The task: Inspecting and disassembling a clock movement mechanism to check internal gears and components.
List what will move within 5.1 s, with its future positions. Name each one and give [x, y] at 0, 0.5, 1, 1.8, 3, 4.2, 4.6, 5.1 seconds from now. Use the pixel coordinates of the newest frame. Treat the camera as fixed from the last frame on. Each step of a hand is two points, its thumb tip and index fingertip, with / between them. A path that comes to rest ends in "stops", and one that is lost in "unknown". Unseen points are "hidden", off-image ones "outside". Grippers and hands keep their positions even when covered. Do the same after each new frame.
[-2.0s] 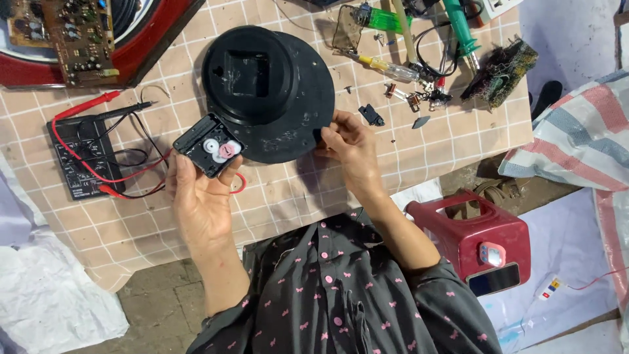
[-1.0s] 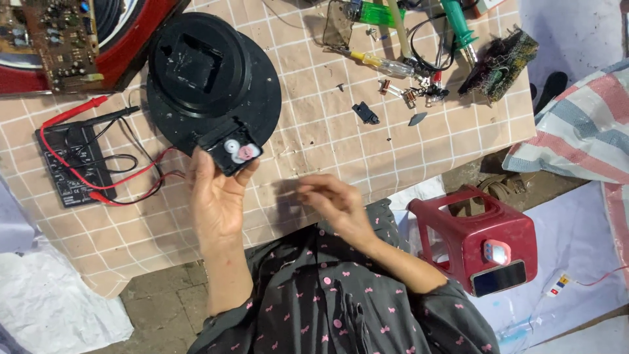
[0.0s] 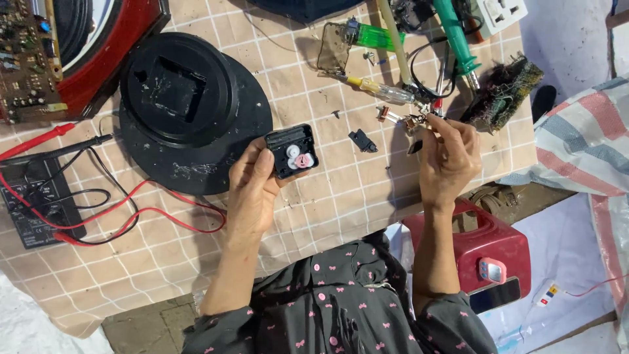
black square clock movement case with gears: [292, 151] [293, 149] [292, 147] [294, 147] [302, 155] [304, 165] [308, 165] [315, 166]
small black plastic gear plate: [363, 142] [363, 142] [363, 142] [363, 142] [363, 142] [360, 141] [371, 164] [378, 168]
small copper coil assembly: [410, 125] [410, 125] [410, 125] [410, 125] [423, 132] [384, 137] stops
left hand: [266, 151]/[277, 140] [270, 148]/[278, 136] [272, 147]/[281, 133] [274, 147]/[282, 134] [280, 156]/[288, 146] [284, 166]/[290, 157] [287, 164]/[292, 156] [294, 165]/[301, 155]
right hand: [430, 127]/[430, 119] [432, 122]/[434, 114] [424, 125]/[428, 117] [417, 124]/[420, 117] [426, 133]/[432, 132] [369, 143]/[371, 142] [371, 160]/[370, 166] [384, 168]/[385, 171]

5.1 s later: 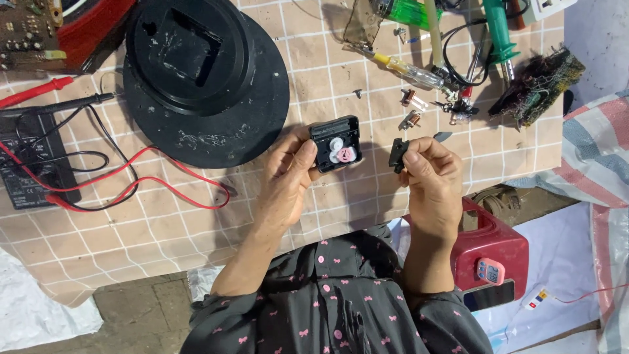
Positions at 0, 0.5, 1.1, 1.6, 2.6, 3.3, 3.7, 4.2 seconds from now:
black square clock movement case with gears: [335, 144] [338, 146] [341, 149] [344, 150] [349, 154] [355, 156] stops
small black plastic gear plate: [398, 154] [389, 159] [391, 162] [390, 164] [376, 169] [353, 167] [351, 167] [384, 159]
left hand: [313, 141]/[321, 131] [314, 145]/[323, 135] [317, 148]/[326, 136] [320, 149]/[327, 141] [326, 153]/[332, 143] [338, 157]/[346, 142] stops
right hand: [408, 153]/[407, 157] [398, 157]/[400, 152] [399, 162]/[398, 158] [398, 164]/[398, 161] [378, 176]/[387, 172] [357, 168]/[369, 164] [355, 167]/[366, 163] [391, 155]/[400, 151]

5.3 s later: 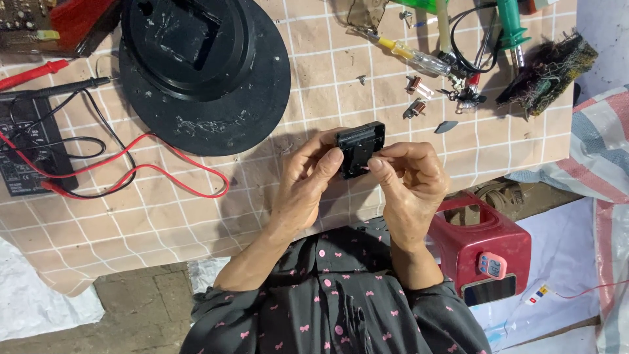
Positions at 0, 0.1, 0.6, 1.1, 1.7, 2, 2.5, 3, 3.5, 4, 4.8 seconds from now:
small black plastic gear plate: [361, 157] [373, 153] [396, 147] [382, 156] [357, 157] [361, 167] [356, 169] [352, 170] [353, 169] [352, 170] [354, 174]
left hand: [344, 145]/[352, 129] [344, 149]/[351, 133] [336, 148]/[343, 139] [341, 149]/[349, 135] [340, 147]/[347, 130] [337, 149]/[343, 136] [343, 150]/[349, 135] [340, 151]/[346, 141] [343, 149]/[350, 135] stops
right hand: [368, 155]/[384, 152] [383, 150]/[396, 148] [404, 143]/[417, 141] [395, 149]/[400, 148] [365, 156]/[355, 159] [378, 153]/[373, 147] [371, 165]/[370, 159] [368, 175]/[370, 156] [368, 173]/[373, 156] [369, 172]/[373, 161] [367, 176]/[369, 163]

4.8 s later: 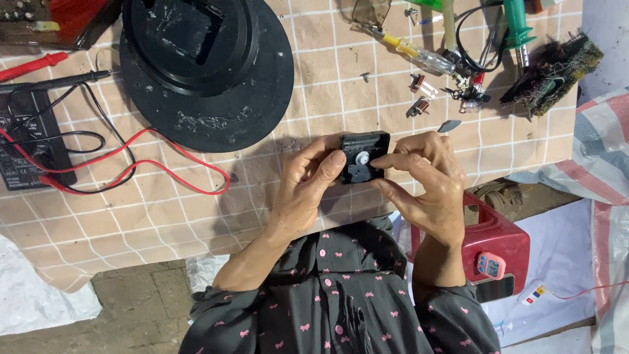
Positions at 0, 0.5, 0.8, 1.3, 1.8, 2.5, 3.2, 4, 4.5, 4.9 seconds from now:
small black plastic gear plate: [359, 172] [359, 171] [362, 170] [361, 165] [362, 168] [358, 170] [357, 169] [353, 171] [369, 170] [379, 164]
left hand: [349, 152]/[354, 134] [346, 154]/[351, 135] [348, 155]/[354, 136] [358, 166]/[349, 140] [358, 168]/[351, 145] [336, 155]/[345, 170] [334, 149]/[342, 172] [333, 154]/[347, 168] [332, 156]/[350, 160] [335, 155]/[347, 153]
right hand: [372, 174]/[374, 161] [373, 172]/[377, 160] [370, 171]/[372, 161] [371, 172]/[380, 155] [372, 174]/[379, 165] [373, 168]/[381, 161] [380, 173]/[384, 162] [357, 169]/[352, 163] [381, 169]/[380, 166] [391, 171]/[402, 161]

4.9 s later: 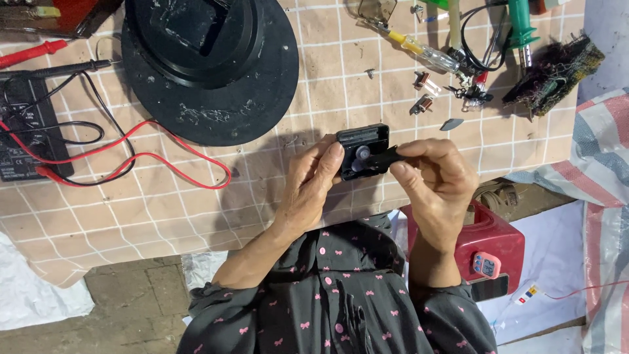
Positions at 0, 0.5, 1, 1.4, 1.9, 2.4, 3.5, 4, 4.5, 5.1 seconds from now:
black square clock movement case with gears: [363, 151] [363, 152] [363, 152] [363, 152] [361, 152] [357, 145] [334, 134] [339, 133] [345, 138] [355, 146]
small black plastic gear plate: [382, 159] [370, 165] [369, 166] [365, 167] [360, 167] [356, 159] [338, 148] [344, 147] [349, 152] hidden
small copper coil assembly: [423, 104] [423, 104] [423, 104] [423, 104] [423, 104] [423, 104] [423, 104] [423, 104] [427, 112] [346, 160]
left hand: [338, 150]/[350, 148] [340, 150]/[351, 147] [340, 148]/[351, 145] [341, 152]/[351, 148] [339, 151]/[351, 154] [340, 136]/[353, 147] [309, 133]/[316, 117] [315, 128]/[329, 126] [320, 136]/[332, 129] [327, 146]/[342, 138]
right hand: [394, 167]/[406, 157] [373, 168]/[384, 153] [381, 167]/[386, 151] [375, 169]/[378, 156] [378, 166]/[373, 154] [368, 160]/[365, 148] [509, 118]/[505, 108] [445, 97]/[448, 92] [426, 110]/[429, 105] [342, 154]/[345, 153]

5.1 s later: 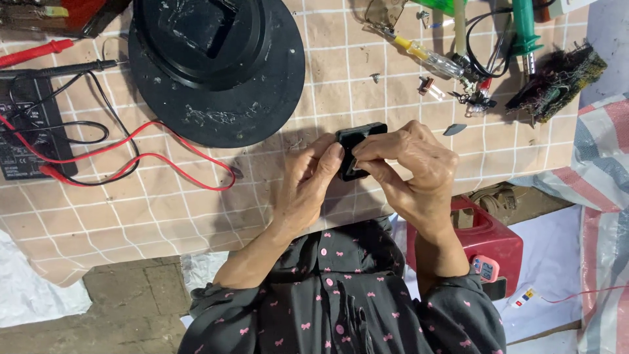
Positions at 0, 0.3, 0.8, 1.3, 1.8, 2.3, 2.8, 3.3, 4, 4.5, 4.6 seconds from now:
black square clock movement case with gears: [361, 150] [361, 151] [362, 153] [359, 151] [362, 151] [361, 153] [364, 155] [341, 135] [344, 133] [349, 138] [350, 139]
small copper coil assembly: [354, 165] [350, 162] [350, 161] [349, 159] [352, 161] [352, 167] [353, 163] [423, 122] [414, 123] stops
copper coil with green circuit board: [426, 86] [426, 86] [426, 86] [426, 86] [426, 86] [426, 86] [426, 86] [426, 86] [433, 85] [437, 129] [436, 132]
left hand: [333, 150]/[348, 142] [333, 149]/[350, 154] [332, 151]/[350, 164] [334, 153]/[350, 151] [335, 152]/[353, 150] [336, 151]/[358, 158] [340, 151]/[355, 168] [325, 125]/[345, 137] [328, 121]/[341, 146] [340, 129]/[342, 157] [341, 131]/[341, 161]
right hand: [350, 159]/[354, 158] [348, 158]/[348, 157] [352, 150]/[353, 150] [350, 153]/[349, 149] [355, 168]/[354, 150] [356, 164]/[353, 155] [357, 162]/[353, 155] [431, 122]/[432, 116] [429, 89]/[439, 77] [448, 134]/[433, 113] [446, 137]/[431, 117]

